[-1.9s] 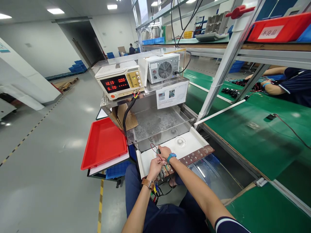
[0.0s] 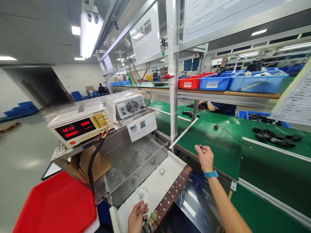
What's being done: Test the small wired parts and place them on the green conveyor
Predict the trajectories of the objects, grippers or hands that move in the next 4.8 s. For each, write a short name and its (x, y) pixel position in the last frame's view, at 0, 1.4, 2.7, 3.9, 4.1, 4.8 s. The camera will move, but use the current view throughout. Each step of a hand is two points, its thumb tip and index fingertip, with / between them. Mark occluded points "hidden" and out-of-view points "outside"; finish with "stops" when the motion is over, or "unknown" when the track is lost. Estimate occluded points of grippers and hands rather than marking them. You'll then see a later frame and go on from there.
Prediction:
small black wired part with green circuit board: hidden (237, 159) (137, 198) (141, 195) stops
left hand: (143, 202)/(144, 202) (144, 200)/(144, 199) outside (151, 205)/(151, 208) (151, 206)/(151, 208) (151, 205)/(150, 211)

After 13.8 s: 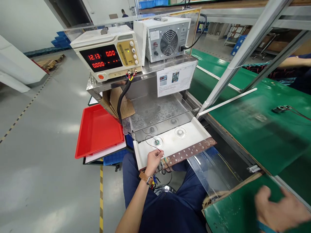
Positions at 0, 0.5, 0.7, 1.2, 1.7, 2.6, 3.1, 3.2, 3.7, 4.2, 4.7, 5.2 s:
left hand: (164, 152)/(164, 153) (164, 152)/(164, 154) (165, 152)/(165, 154) (166, 152)/(165, 155) (167, 151)/(167, 152) (173, 154)/(173, 155) (165, 152)/(164, 153) stops

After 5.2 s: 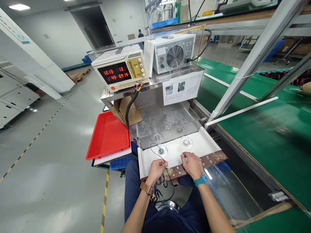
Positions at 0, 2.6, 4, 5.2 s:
small black wired part with green circuit board: (161, 151) outside outside hidden
small black wired part with green circuit board: hidden outside (158, 151) (161, 151)
right hand: (183, 155)/(183, 155) outside (159, 153)/(161, 149) (160, 153)/(161, 148)

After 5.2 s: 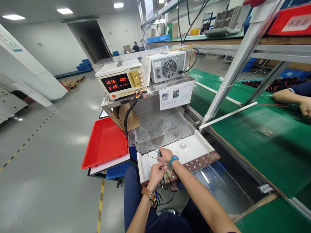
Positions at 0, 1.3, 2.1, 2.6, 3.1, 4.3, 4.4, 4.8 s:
small black wired part with green circuit board: (160, 153) (161, 150) (272, 130) stops
small black wired part with green circuit board: outside outside outside outside outside (158, 153) stops
left hand: (167, 166)/(167, 168) (165, 164)/(165, 165) (163, 159)/(163, 160) (166, 161)/(164, 161) (166, 161)/(164, 160) (136, 174)/(140, 174) (136, 177)/(138, 178) (138, 175)/(143, 176)
right hand: (159, 157)/(159, 152) (159, 152)/(160, 149) (274, 139)/(292, 139) unknown

